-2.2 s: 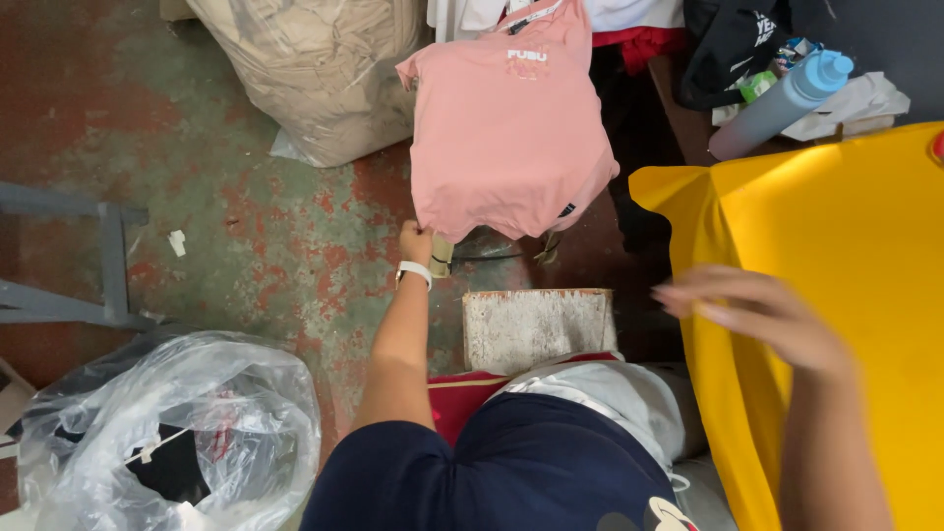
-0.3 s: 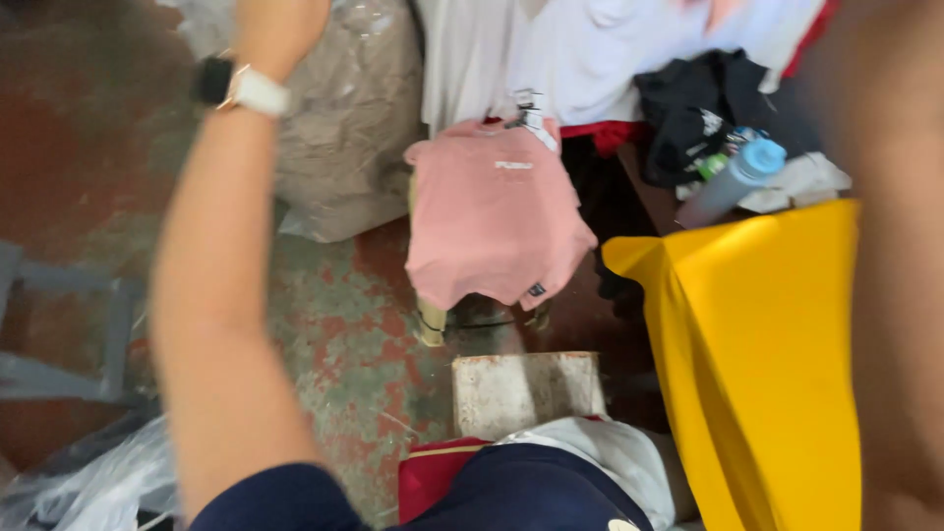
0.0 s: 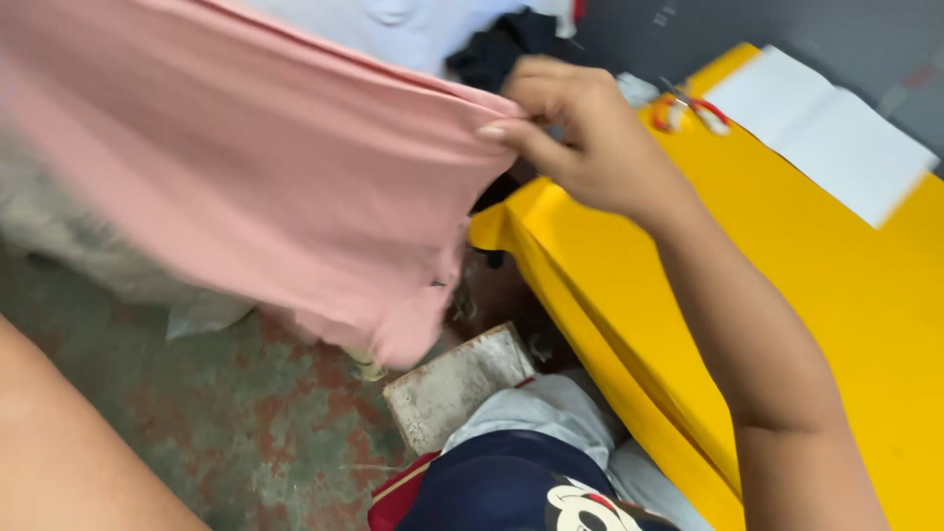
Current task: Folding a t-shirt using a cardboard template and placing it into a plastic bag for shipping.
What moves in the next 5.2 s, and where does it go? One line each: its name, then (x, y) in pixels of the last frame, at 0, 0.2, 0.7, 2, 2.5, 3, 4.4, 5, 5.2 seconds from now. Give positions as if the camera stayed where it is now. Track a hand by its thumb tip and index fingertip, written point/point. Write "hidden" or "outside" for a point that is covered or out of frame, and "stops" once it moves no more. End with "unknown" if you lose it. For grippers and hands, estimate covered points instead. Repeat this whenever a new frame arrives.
pink t-shirt: (280, 170) (365, 191) (828, 346) (853, 399) (853, 399) (833, 377) (773, 360) (775, 366) (756, 368)
right hand: (508, 138)/(535, 151) (604, 238)/(639, 257) outside unknown

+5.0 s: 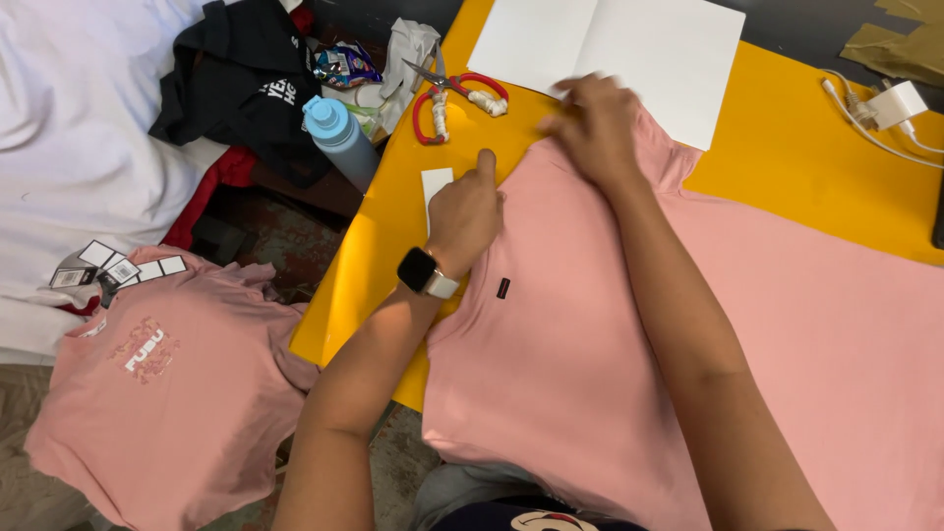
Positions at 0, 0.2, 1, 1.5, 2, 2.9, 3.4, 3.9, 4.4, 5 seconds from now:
pink t-shirt: (679, 347) (663, 340) (672, 336) (704, 363) (722, 459) outside outside (758, 506) (758, 506) (655, 443)
beige cardboard template: hidden hidden hidden hidden hidden outside outside outside (539, 380) (503, 412)
left hand: (496, 193)/(487, 177) (497, 193)/(494, 188) (469, 251)/(485, 216) (486, 210)/(467, 177) (469, 417)/(438, 352) outside outside (588, 471)/(577, 422) (462, 360)/(450, 336) (461, 478)/(445, 424)
right hand: (546, 123)/(561, 94) (633, 84)/(651, 91) (536, 202)/(528, 159) (524, 218)/(527, 209) (504, 294)/(509, 240) outside outside (767, 433)/(787, 392) (621, 279)/(634, 255) (519, 401)/(499, 348)

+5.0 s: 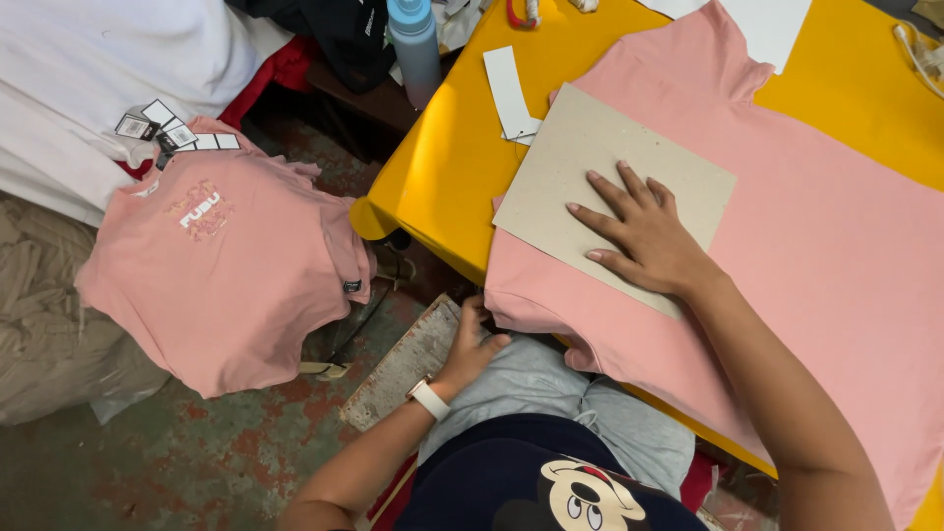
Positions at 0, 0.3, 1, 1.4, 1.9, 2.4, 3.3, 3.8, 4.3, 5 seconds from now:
pink t-shirt: (737, 251) (749, 244) (770, 227) (764, 242) (797, 253) (783, 228) (804, 230) (817, 223) (845, 225) (812, 237)
beige cardboard template: (612, 196) (615, 193) (639, 166) (655, 165) (694, 154) stops
left hand: (508, 338)/(492, 298) (524, 355)/(528, 326) (607, 187)/(582, 200) (601, 146)/(588, 152) (614, 147)/(580, 152) (616, 144)/(604, 156) (616, 141)/(602, 159) (619, 143)/(610, 158) (634, 146)/(633, 139) (567, 114)/(570, 94)
right hand: (588, 248)/(572, 206) (586, 250)/(567, 207) (607, 215)/(600, 191) (618, 236)/(605, 196) (750, 446)/(816, 435) outside outside (939, 303)/outside (663, 186)/(656, 161) (614, 163)/(622, 121)

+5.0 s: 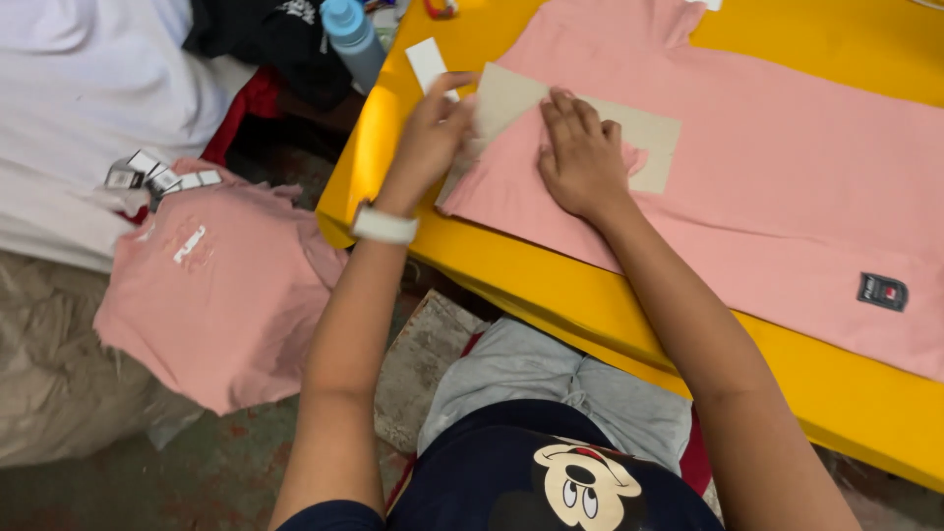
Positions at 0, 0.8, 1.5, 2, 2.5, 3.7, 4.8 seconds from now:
pink t-shirt: (708, 192) (709, 187) (741, 169) (716, 197) (713, 212) (683, 213) (715, 224)
left hand: (474, 106)/(478, 84) (425, 175)/(403, 159) (538, 144)/(537, 100) (541, 151)/(540, 112) (512, 68)/(486, 57) (576, 138)/(555, 83) (533, 80)/(565, 103)
right hand: (543, 144)/(547, 99) (545, 144)/(548, 98) (600, 13)/outside (529, 199)/(533, 191) (516, 241)/(521, 222) outside (644, 155)/(634, 151)

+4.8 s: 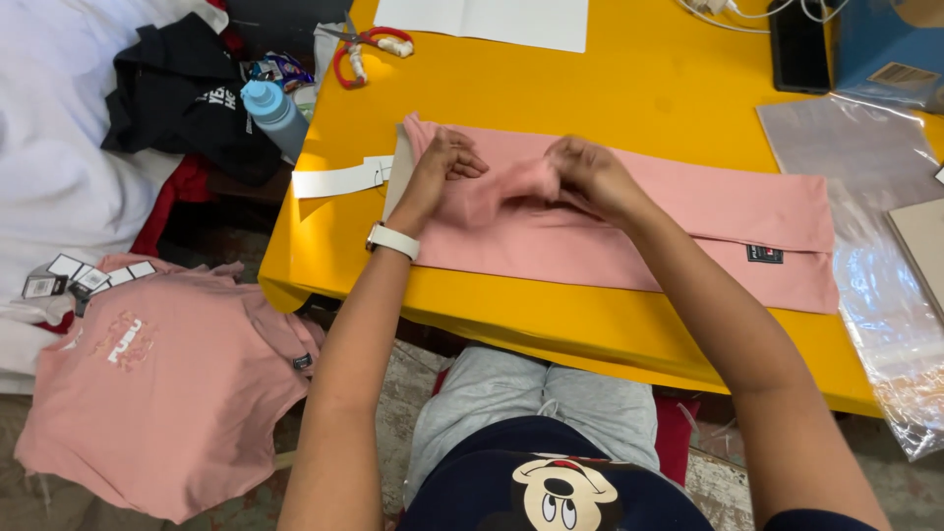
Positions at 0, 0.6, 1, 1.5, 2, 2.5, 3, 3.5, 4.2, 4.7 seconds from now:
pink t-shirt: (619, 221) (619, 222) (608, 217) stops
left hand: (443, 129)/(475, 144) (453, 157)/(437, 135) (435, 156)/(434, 142) (406, 131)/(406, 122) (406, 112)/(405, 108) (395, 143)/(388, 127) (410, 115)/(410, 113) (406, 109)/(403, 119) (396, 121)/(404, 123) (397, 126)/(407, 120)
right hand: (547, 174)/(539, 173) (541, 162)/(555, 138) (457, 178)/(449, 161) (450, 187)/(444, 168) (447, 190)/(441, 162) (454, 159)/(447, 169) (455, 160)/(444, 161) (437, 191)/(423, 180) stops

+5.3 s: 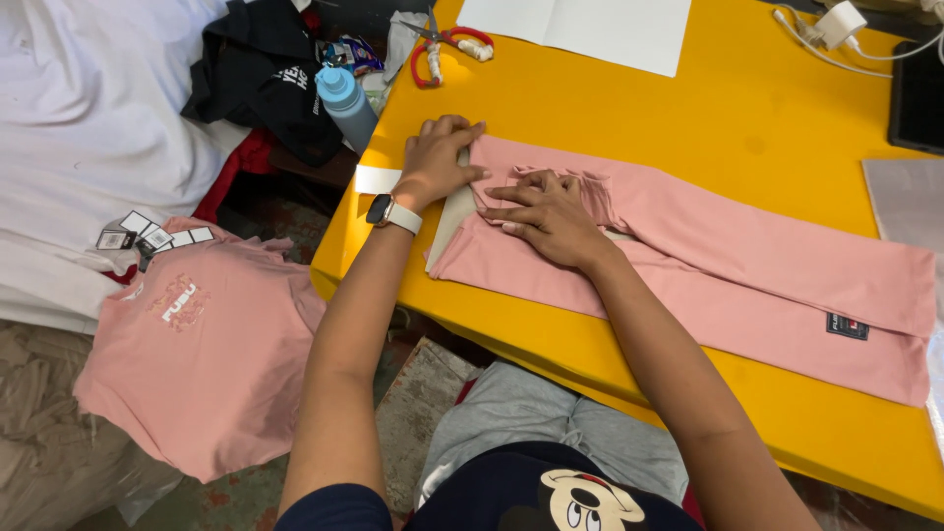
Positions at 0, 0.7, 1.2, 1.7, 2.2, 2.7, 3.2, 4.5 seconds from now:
pink t-shirt: (676, 263) (677, 267) (690, 268) (676, 267) (667, 262) (555, 207) (495, 216) (683, 241)
left hand: (484, 172)/(482, 130) (489, 142)/(483, 119) (523, 201)/(503, 158) (542, 210)/(554, 173) (575, 218)/(570, 174) (389, 215)/(382, 191) (514, 325)/(520, 308) (630, 132)/(625, 130)
right hand: (504, 228)/(485, 217) (501, 235)/(487, 225) (585, 202)/(574, 166) (905, 343)/(900, 311) (887, 308)/(919, 323) (575, 105)/(587, 76) (630, 179)/(639, 171) (776, 185)/(779, 169)

